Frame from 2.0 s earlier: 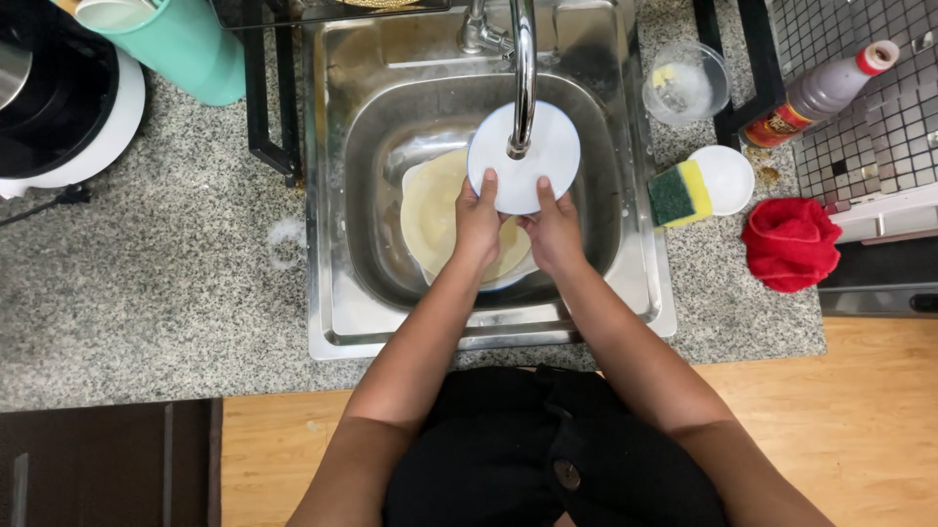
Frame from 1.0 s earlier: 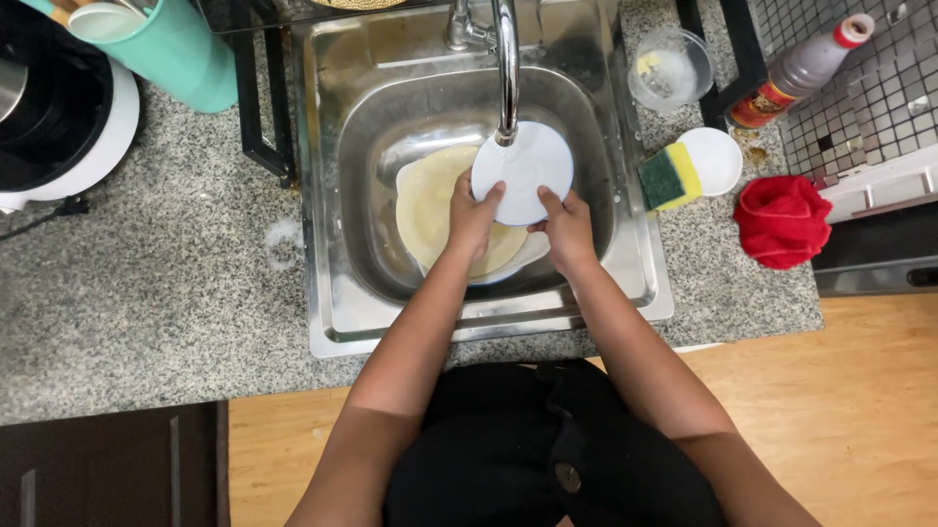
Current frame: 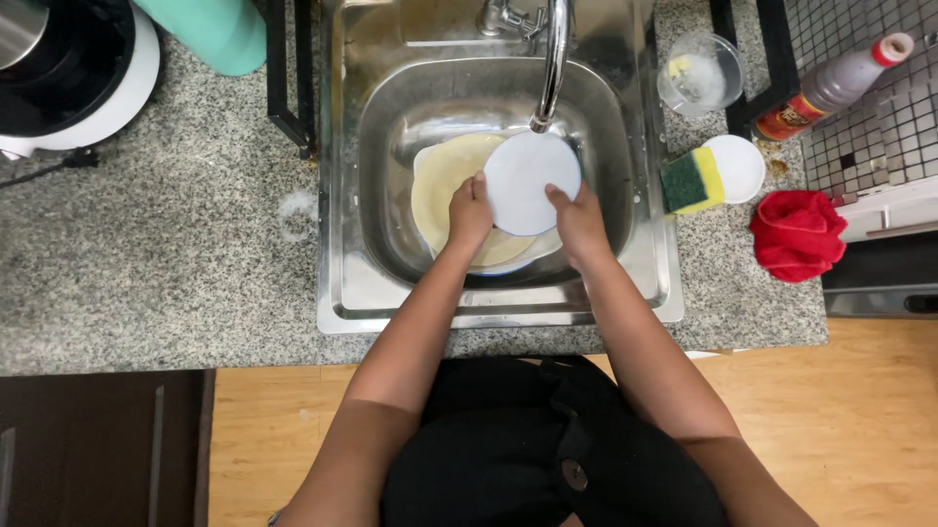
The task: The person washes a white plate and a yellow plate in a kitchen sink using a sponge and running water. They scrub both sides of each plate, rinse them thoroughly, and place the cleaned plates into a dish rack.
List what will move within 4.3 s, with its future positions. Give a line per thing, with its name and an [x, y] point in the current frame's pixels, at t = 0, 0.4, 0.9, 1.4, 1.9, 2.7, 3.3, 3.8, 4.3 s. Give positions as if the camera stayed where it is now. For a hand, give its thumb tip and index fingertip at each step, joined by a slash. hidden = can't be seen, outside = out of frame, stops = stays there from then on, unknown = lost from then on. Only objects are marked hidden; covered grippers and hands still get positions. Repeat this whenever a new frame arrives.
small white plate: [531, 183] [521, 184] [536, 180] [538, 172] [529, 172] [522, 199] [508, 160] [518, 182] [499, 150]
left hand: [480, 174]/[488, 182] [497, 144]/[517, 160] [511, 161]/[527, 154] [508, 164]/[519, 154] [495, 164]/[508, 149] [507, 181]/[517, 176] [468, 160]/[478, 151] [479, 171]/[497, 166] [452, 161]/[469, 147]
right hand: [550, 187]/[549, 176] [549, 205]/[531, 172] [533, 189]/[546, 140] [531, 192]/[535, 142] [516, 192]/[505, 141] [545, 153]/[531, 153] [488, 182]/[478, 141] [548, 121]/[541, 140] [556, 143]/[537, 135]

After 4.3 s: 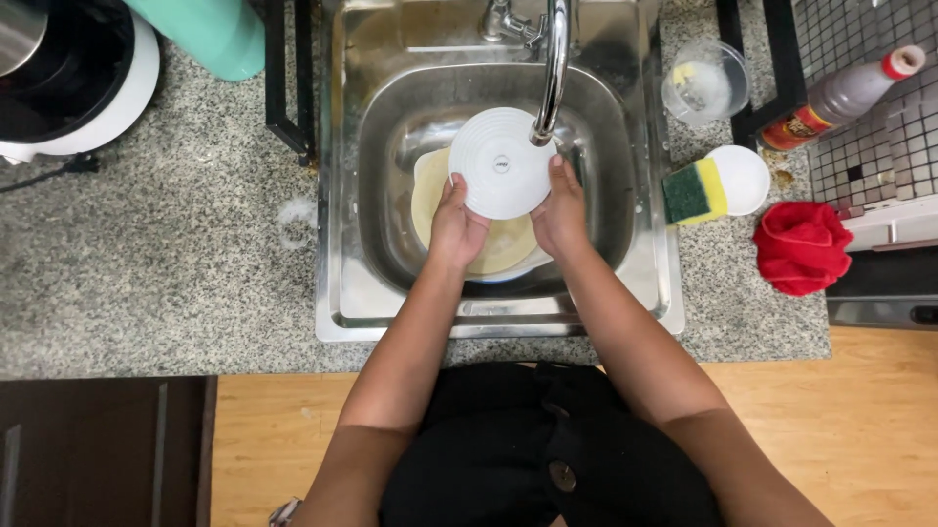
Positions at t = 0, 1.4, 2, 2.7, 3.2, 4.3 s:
small white plate: [501, 162] [498, 162] [518, 164] [535, 171] [522, 196] [513, 167]
left hand: [454, 173]/[471, 158] [438, 169]/[467, 151] [463, 153]/[501, 161] [494, 171]/[508, 162] [483, 178]/[495, 180] [487, 164]/[478, 148]
right hand: [559, 157]/[540, 148] [547, 158]/[528, 153] [530, 191]/[519, 161] [507, 179]/[516, 133] [546, 165]/[558, 145] [532, 169]/[528, 150]

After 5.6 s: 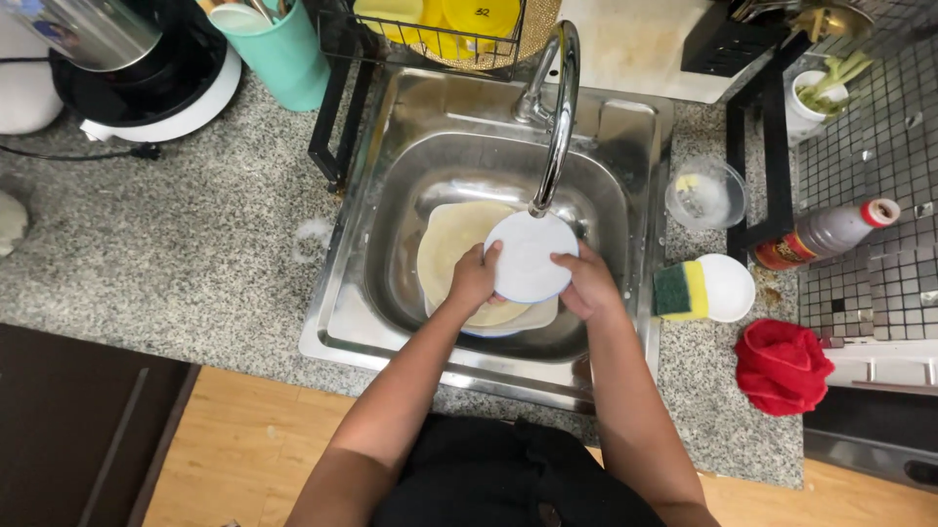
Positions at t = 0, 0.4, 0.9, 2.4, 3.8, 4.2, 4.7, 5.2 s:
small white plate: [531, 256] [538, 256] [524, 255] [534, 249] [434, 241] [413, 217] [323, 85] outside
left hand: [500, 242]/[502, 254] [504, 236]/[505, 225] [489, 248]/[497, 244] [493, 231]/[499, 241] [392, 256]/[403, 232] [363, 299]/[373, 219] [175, 241]/[145, 71] outside
right hand: [554, 253]/[550, 236] [564, 245]/[543, 239] [553, 250]/[544, 242] [546, 245]/[546, 233] [458, 272]/[419, 250] [439, 257]/[384, 236] [288, 170]/[217, 161] outside

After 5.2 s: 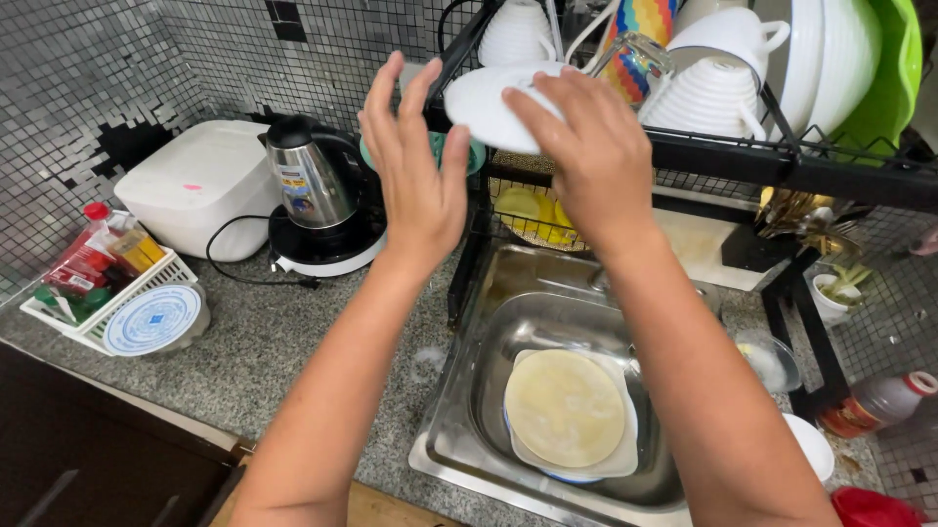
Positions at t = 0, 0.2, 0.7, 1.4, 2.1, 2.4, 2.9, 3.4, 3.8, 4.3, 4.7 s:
small white plate: [510, 105] [507, 87] [516, 81] [515, 96] [491, 63] hidden hidden hidden hidden hidden hidden
pale yellow plate: [564, 408] [564, 408] [564, 408] [564, 408] [564, 408] [564, 408] [564, 408] [584, 416] [587, 422] [600, 404] [600, 404]
left hand: [461, 125]/[430, 66] [476, 116]/[456, 74] [500, 96]/[480, 72] [498, 111]/[481, 81] [533, 304]/[541, 258] [527, 374]/[544, 361] [575, 445]/[570, 403] [522, 413]/[507, 382] [534, 415]/[512, 398] [542, 389]/[535, 387] [539, 380]/[543, 378]
right hand: [551, 128]/[513, 89] [551, 95]/[512, 67] [565, 83]/[512, 45] [566, 87]/[535, 61] [556, 310]/[548, 276] [574, 408]/[567, 375] [581, 447]/[580, 429] [597, 454]/[621, 415] [614, 452]/[629, 423] [637, 433]/[655, 407] [639, 438]/[648, 415]

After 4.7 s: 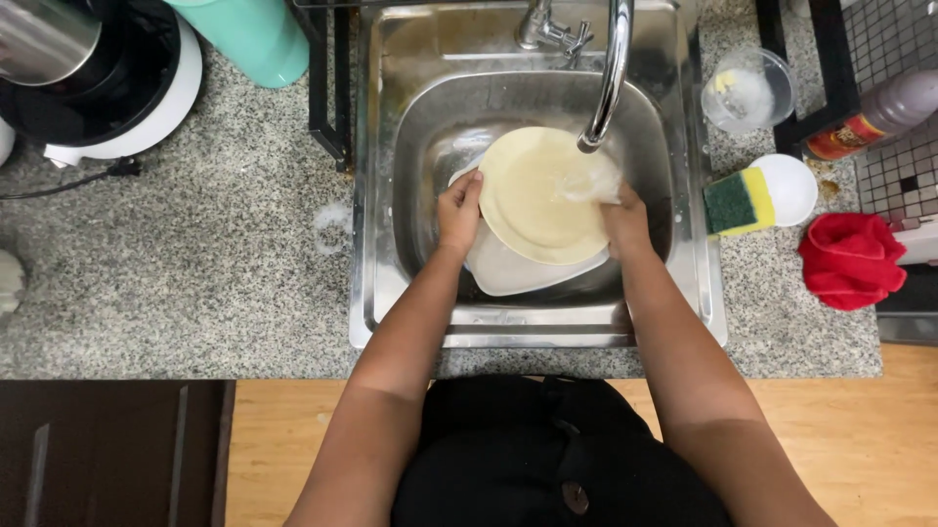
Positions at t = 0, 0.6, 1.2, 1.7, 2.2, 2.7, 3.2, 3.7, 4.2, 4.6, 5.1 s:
pale yellow plate: [548, 195] [538, 178] [551, 163] [546, 188] [582, 202] [534, 170] [490, 173] [504, 172] [496, 157] [480, 150] [468, 166]
yellow and green sponge: [737, 202] [737, 202] [737, 202] [737, 202] [700, 156] [498, 204] [468, 199] [504, 121] [538, 131] [516, 154] [517, 185]
left hand: [478, 175]/[483, 169] [490, 203]/[481, 185] [503, 198]/[495, 190] [490, 200]/[504, 187] [516, 210]/[532, 202] [475, 172]/[497, 177] [444, 179]/[473, 183] [468, 182]/[489, 192] [466, 183]/[479, 176] [437, 177]/[453, 167] [413, 178]/[443, 185]
right hand: [598, 204]/[606, 175] [593, 186]/[608, 157] [602, 175]/[624, 148] [620, 179]/[627, 145] [697, 171]/[692, 135] [500, 217]/[498, 171] [474, 196]/[459, 153] [516, 131]/[517, 79] [534, 145]/[564, 105] [507, 183]/[500, 134] [525, 195]/[516, 182]

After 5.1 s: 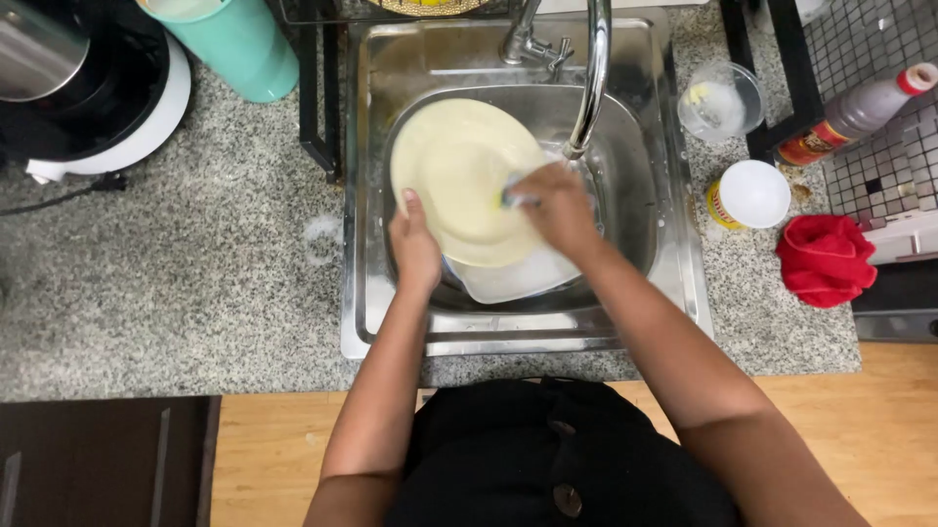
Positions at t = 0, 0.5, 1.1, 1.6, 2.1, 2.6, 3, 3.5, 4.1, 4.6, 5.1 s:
pale yellow plate: [469, 181] [460, 186] [449, 194] [499, 197] [517, 187] [506, 211] [474, 206] [465, 212] [432, 197] [469, 176] [481, 187]
yellow and green sponge: [511, 198] [488, 231] [511, 206] [585, 167] [532, 229] [499, 141] [485, 134] [481, 154] [482, 200] [520, 177] [533, 179]
left hand: [407, 192]/[436, 198] [391, 196]/[417, 193] [387, 216]/[407, 211] [448, 226]/[450, 230] [501, 183]/[516, 179] [472, 201]/[486, 193] [428, 206]/[439, 209] [416, 210]/[428, 211] [348, 207]/[371, 193] [463, 223]/[454, 202] [485, 236]/[480, 183]
right hand: [518, 207]/[509, 195] [499, 234]/[490, 226] [518, 216]/[503, 207] [559, 182]/[564, 162] [525, 243]/[535, 203] [506, 162]/[504, 144] [490, 150]/[487, 147] [492, 170]/[488, 152] [488, 222]/[487, 215] [538, 162]/[527, 149] [548, 175]/[531, 174]

